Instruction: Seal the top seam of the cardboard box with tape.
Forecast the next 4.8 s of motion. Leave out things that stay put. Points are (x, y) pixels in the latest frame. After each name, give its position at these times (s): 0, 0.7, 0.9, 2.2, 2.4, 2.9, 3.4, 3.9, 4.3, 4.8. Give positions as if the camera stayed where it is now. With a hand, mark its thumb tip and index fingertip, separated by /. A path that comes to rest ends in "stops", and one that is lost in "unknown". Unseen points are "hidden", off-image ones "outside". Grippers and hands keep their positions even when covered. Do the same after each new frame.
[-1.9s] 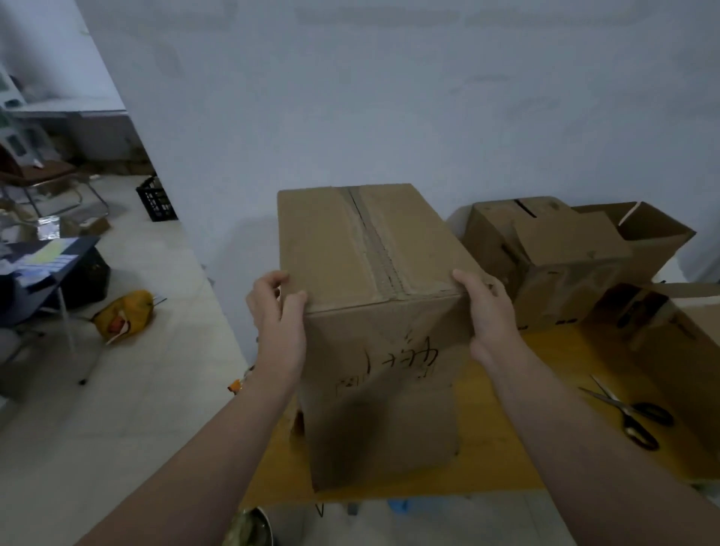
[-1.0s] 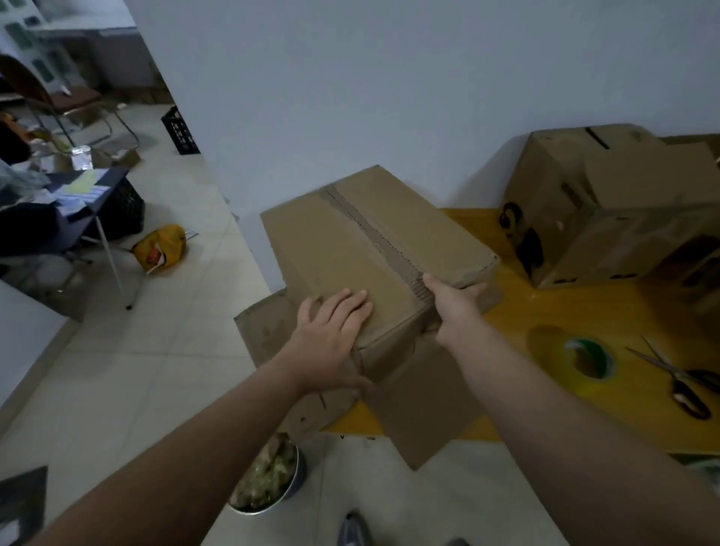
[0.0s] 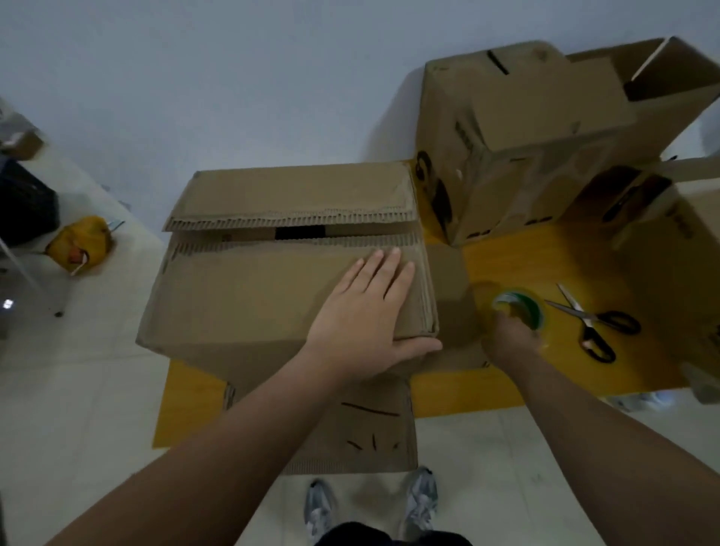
cardboard box with handwritten marks: (298, 287) (298, 297) (309, 288) (362, 298) (373, 293) stops
yellow roll of packing tape: (516, 314) (415, 171) (335, 221) (394, 222) (385, 195) (299, 233) (244, 207) (233, 190) (244, 222) (249, 235)
left hand: (442, 339)/(412, 249) (360, 287)/(353, 243) (254, 262)/(234, 225) (321, 290)/(291, 226) (319, 282)/(298, 223) (273, 168)/(305, 213) (227, 189)/(225, 201) (163, 181)/(168, 199) (171, 225)/(185, 240) (195, 252)/(204, 262)
right hand: (496, 335)/(493, 330) (435, 216)/(416, 193) (369, 245)/(344, 226) (437, 206)/(441, 186) (425, 189)/(436, 144) (368, 226)/(355, 179) (295, 222)/(322, 190) (246, 136)/(300, 135) (245, 178)/(262, 173) (230, 194)/(249, 189)

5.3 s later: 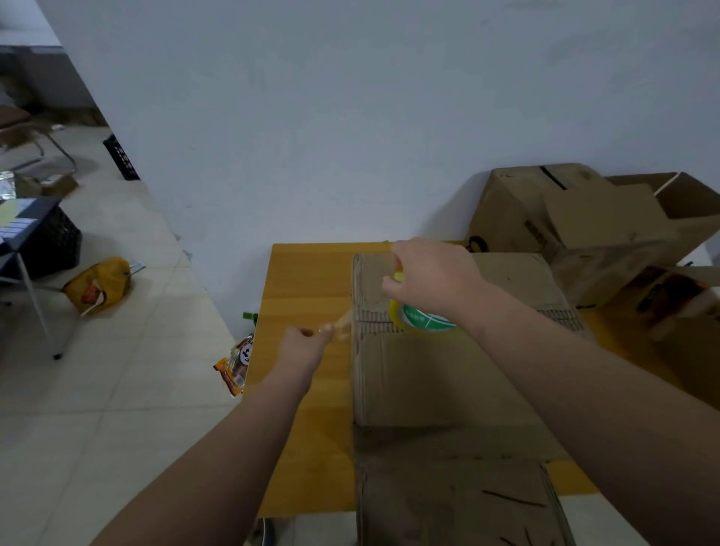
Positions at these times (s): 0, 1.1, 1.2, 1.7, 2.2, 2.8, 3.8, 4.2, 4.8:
cardboard box with handwritten marks: (461, 366) (458, 360) (445, 357) (433, 355) (441, 358) (441, 359) (441, 355) (429, 352) (430, 355)
yellow roll of packing tape: (424, 306) (424, 290) (416, 285) (405, 285) (496, 305) (479, 305) (530, 287) (522, 306) (515, 308)
left hand: (330, 321)/(315, 330) (382, 316)/(352, 284) (370, 308)/(337, 276) (376, 323)/(367, 259) (380, 321)/(363, 261) (427, 328)/(403, 280) (450, 330)/(401, 274) (492, 345)/(456, 291) (477, 333)/(426, 283)
right hand: (383, 267)/(397, 262) (424, 271)/(437, 257) (420, 265)/(431, 254) (423, 253)/(422, 262) (461, 263)/(496, 267) (473, 250)/(475, 255) (539, 242)/(559, 256) (537, 260)/(547, 266) (535, 260)/(550, 272)

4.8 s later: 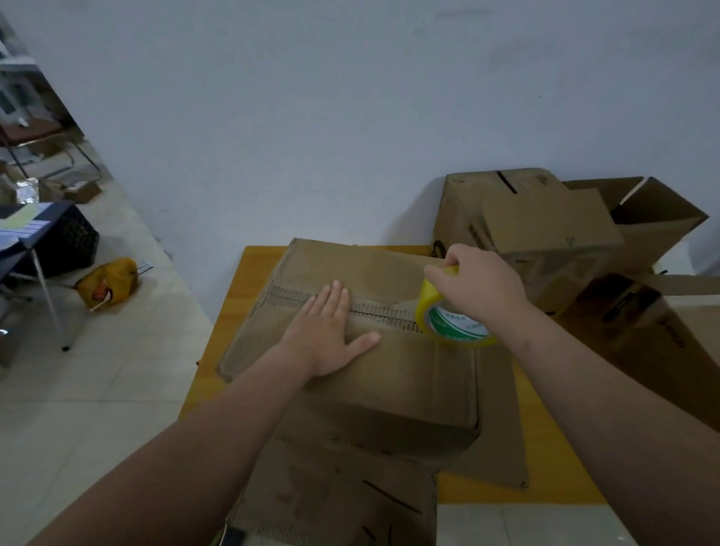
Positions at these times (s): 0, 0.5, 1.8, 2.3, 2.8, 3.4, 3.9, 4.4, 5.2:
cardboard box with handwritten marks: (358, 355) (353, 357) (361, 353) (354, 350) (328, 334) (344, 311) stops
yellow roll of packing tape: (456, 312) (448, 303) (508, 345) (491, 361) (356, 401) (356, 401) (348, 398) (348, 415) (342, 413)
left hand: (378, 333)/(346, 284) (414, 341)/(388, 290) (460, 360)/(414, 298) (491, 366)/(467, 307) (339, 377)/(375, 334) (290, 348)/(359, 315) (335, 350)/(313, 348) (344, 378)/(320, 375) (332, 373)/(314, 375)
right hand: (434, 262)/(448, 274) (473, 270)/(464, 289) (489, 308)/(533, 329) (471, 323)/(510, 345) (430, 302)/(434, 278) (405, 315)/(411, 290) (337, 337)/(328, 300) (335, 339)/(326, 302) (330, 349)/(327, 302)

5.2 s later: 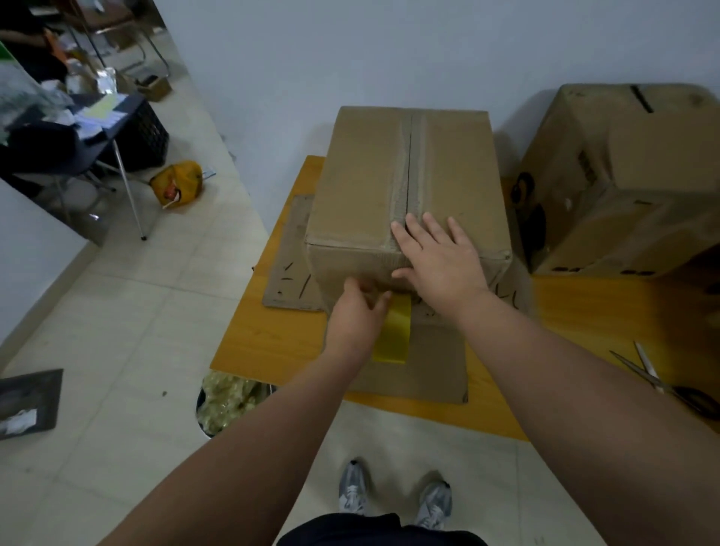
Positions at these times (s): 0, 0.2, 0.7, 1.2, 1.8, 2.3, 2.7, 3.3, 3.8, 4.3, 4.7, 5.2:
yellow roll of packing tape: (390, 329) (393, 329) (393, 329) (393, 329) (393, 329) (391, 332) (385, 342) (380, 346) (369, 361) (447, 386) (452, 398) (353, 347)
black-handled scissors: (661, 385) (661, 385) (661, 385) (669, 387) (581, 339) (490, 311) (472, 305) (429, 304) (433, 319) (586, 378) (575, 389) (568, 413)
left hand: (388, 288)/(369, 287) (383, 290)/(375, 285) (542, 318)/(539, 303) (608, 367)/(596, 353) (514, 326)/(509, 322) (398, 296)/(389, 291) (396, 298)/(387, 299) (390, 301)/(387, 307) (382, 319)/(378, 321) (456, 349)/(455, 355) (462, 357)/(465, 365) (360, 303)/(363, 309)
right hand: (390, 264)/(394, 215) (396, 253)/(394, 216) (593, 324)/(584, 296) (660, 415)/(677, 392) (580, 357)/(560, 332) (480, 331)/(474, 312) (471, 326)/(468, 304) (427, 325)/(425, 305) (423, 341)/(427, 315) (576, 390)/(592, 391) (575, 396)/(583, 413) (404, 218)/(407, 181)

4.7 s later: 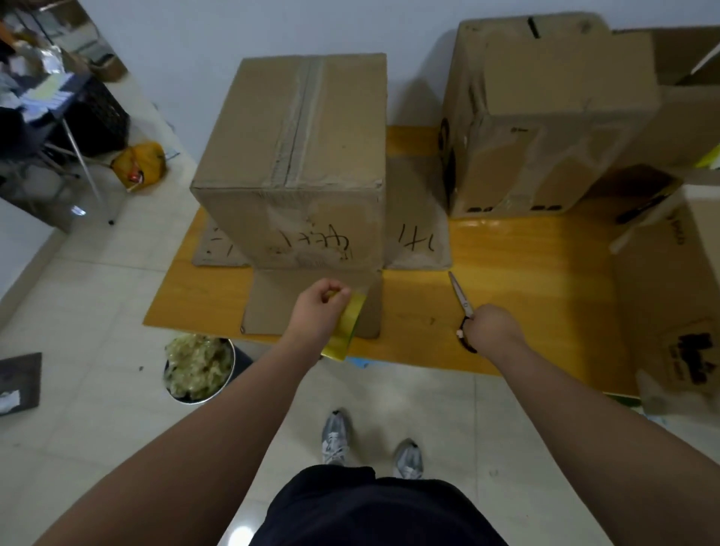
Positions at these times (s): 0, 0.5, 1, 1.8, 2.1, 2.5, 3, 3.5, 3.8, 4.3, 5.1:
yellow roll of packing tape: (343, 324) (241, 281) (237, 256) (231, 235) (239, 218) (245, 196) (243, 126) (259, 139) (273, 172) (256, 169) (275, 181)
left hand: (347, 286)/(350, 293) (240, 239)/(244, 244) (229, 212)/(235, 219) (215, 202)/(224, 196) (223, 182)/(225, 166) (218, 136)/(212, 144) (173, 101)/(180, 117) (129, 127)/(138, 148) (141, 159)/(151, 176) (147, 173)/(149, 199) (210, 212)/(208, 231)
right hand: (472, 322)/(477, 335) (268, 152)/(278, 119) (269, 189)/(282, 160) (225, 213)/(234, 194) (225, 182)/(221, 177) (217, 161)/(223, 143) (235, 114)/(281, 98) (191, 106)/(243, 84) (217, 113)/(229, 111) (186, 148)/(210, 148) (195, 152)/(216, 156)

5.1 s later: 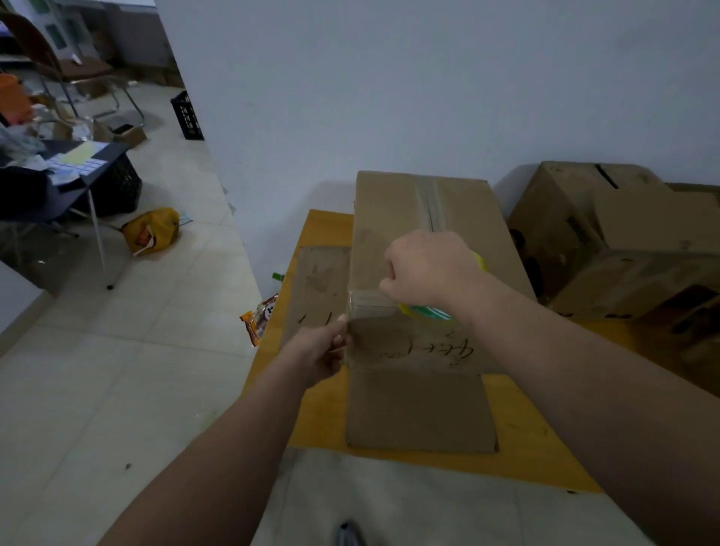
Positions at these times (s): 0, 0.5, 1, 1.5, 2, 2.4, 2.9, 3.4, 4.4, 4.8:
cardboard box with handwritten marks: (433, 281) (433, 281) (433, 281) (433, 281) (433, 281) (431, 282) (423, 270) stops
yellow roll of packing tape: (439, 298) (438, 296) (438, 294) (438, 295) (441, 287) (444, 278) (509, 299) (507, 305) (554, 303) (556, 298)
right hand: (384, 272)/(404, 278) (386, 270)/(400, 274) (386, 263)/(397, 268) (388, 259)/(396, 268) (395, 260)/(420, 246) (435, 245)/(456, 265) (465, 267)/(489, 261) (466, 245)/(488, 272) (510, 266)/(518, 268) (523, 258)/(539, 279)

